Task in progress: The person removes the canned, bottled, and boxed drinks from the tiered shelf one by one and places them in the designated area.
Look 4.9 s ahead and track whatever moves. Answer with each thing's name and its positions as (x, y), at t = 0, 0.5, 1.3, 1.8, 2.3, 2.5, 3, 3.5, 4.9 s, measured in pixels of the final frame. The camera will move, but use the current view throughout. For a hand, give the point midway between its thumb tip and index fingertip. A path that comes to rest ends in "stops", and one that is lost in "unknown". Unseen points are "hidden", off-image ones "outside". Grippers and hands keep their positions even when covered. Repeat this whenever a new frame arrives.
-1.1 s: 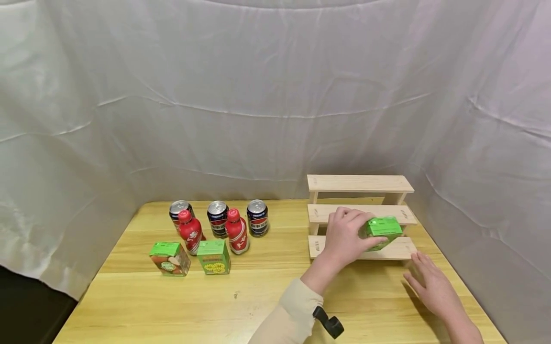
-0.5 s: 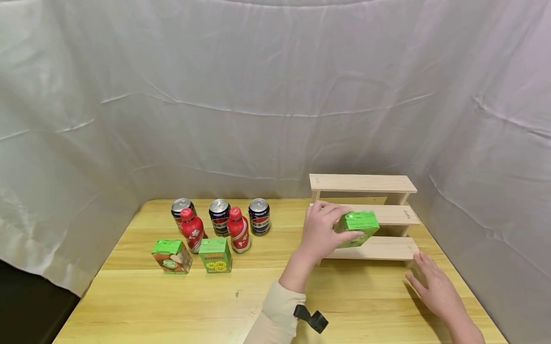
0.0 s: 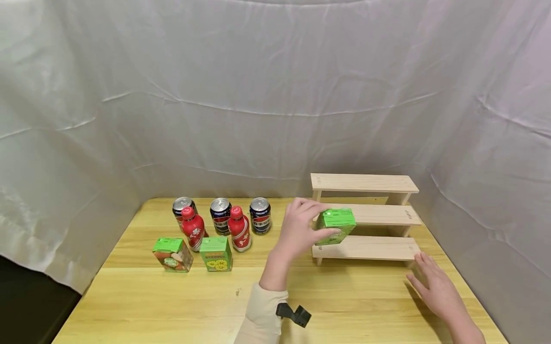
green grape juice carton: (335, 226) (312, 227) (282, 239) (275, 249) (274, 250) (273, 251) (269, 251) (266, 252) (265, 253)
left hand: (337, 220) (313, 223) (285, 233) (278, 240) (278, 242) (277, 242) (271, 242) (265, 243) (258, 233)

